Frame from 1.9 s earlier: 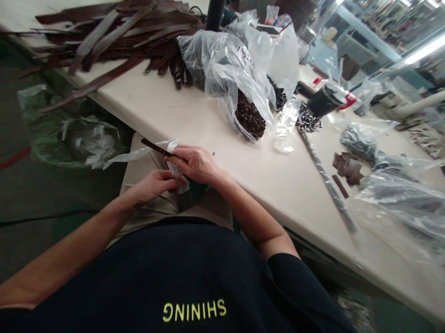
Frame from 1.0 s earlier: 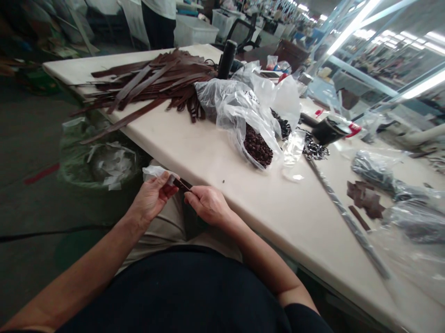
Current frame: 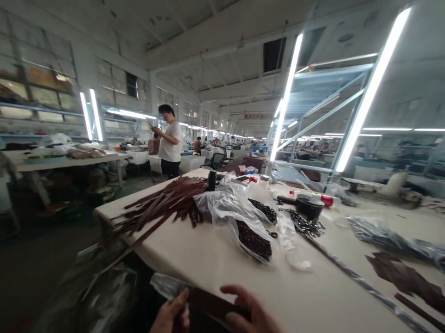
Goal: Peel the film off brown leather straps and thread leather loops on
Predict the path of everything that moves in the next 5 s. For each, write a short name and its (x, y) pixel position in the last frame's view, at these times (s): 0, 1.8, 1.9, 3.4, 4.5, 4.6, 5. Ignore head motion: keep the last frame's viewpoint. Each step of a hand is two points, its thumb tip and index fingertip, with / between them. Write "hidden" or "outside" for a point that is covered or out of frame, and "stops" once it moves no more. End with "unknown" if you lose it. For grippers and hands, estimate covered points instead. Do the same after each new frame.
brown leather strap: (207, 303) outside outside outside (188, 317) (187, 321) (214, 300)
right hand: (230, 322)/(218, 293) outside outside (225, 310)/(218, 312) (252, 240)/(248, 239) (252, 241)/(248, 238) (249, 250)/(245, 246)

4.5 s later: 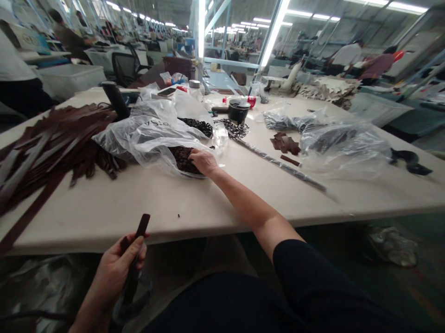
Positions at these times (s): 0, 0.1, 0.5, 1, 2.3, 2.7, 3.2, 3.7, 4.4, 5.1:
brown leather strap: (132, 273) (134, 274) (158, 242) (177, 230) (189, 228) (189, 228) (188, 234) (195, 244) (198, 305) (197, 288)
clear plastic film sleeve: (136, 301) (137, 299) (161, 271) (171, 267) hidden (182, 266) (184, 272) (186, 280) (182, 287) (178, 295)
small brown leather loop: hidden hidden (189, 174) (189, 210) (193, 224) (194, 223) hidden hidden hidden hidden
left hand: (147, 240)/(146, 238) (148, 241)/(147, 238) (169, 222)/(169, 226) (182, 226)/(183, 228) (191, 232)/(189, 236) (196, 233)/(192, 239) (199, 234)/(193, 222) (199, 252)/(195, 246) (208, 307)/(209, 307) (182, 292)/(179, 279)
right hand: (192, 161)/(188, 161) (192, 161)/(187, 161) (189, 174)/(184, 171) (186, 214)/(186, 208) (193, 231)/(191, 227) (193, 218)/(192, 225) (193, 221)/(204, 228) (208, 226)/(218, 238) (211, 295)/(231, 301) (220, 284)/(226, 298)

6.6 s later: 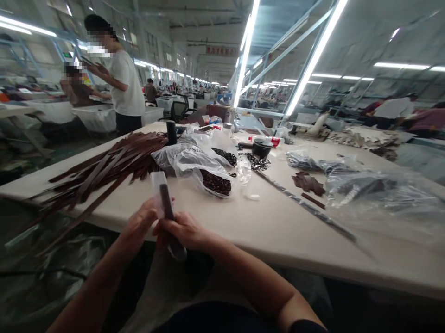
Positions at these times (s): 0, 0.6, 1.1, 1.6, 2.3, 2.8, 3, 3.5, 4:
brown leather strap: (169, 217) (187, 229) (184, 226) (166, 226) (179, 258) (178, 274) (189, 274) (193, 249) (180, 236)
clear plastic film sleeve: (163, 203) (183, 215) (192, 256) (161, 232) (184, 249) (165, 297) hidden hidden hidden
left hand: (161, 210)/(168, 203) (186, 211)/(193, 213) (177, 211)/(185, 210) (174, 230)/(170, 237) (185, 246)/(183, 261) (194, 259)/(192, 227) (204, 255)/(202, 236) (198, 251)/(195, 263) (185, 236)/(184, 244)
right hand: (157, 218)/(157, 236) (179, 242)/(181, 258) (180, 232)/(179, 252) (194, 201)/(192, 203) (188, 234)/(194, 241) (190, 258)/(190, 263) (192, 251)/(195, 256) (208, 212)/(212, 222) (220, 184)/(220, 183)

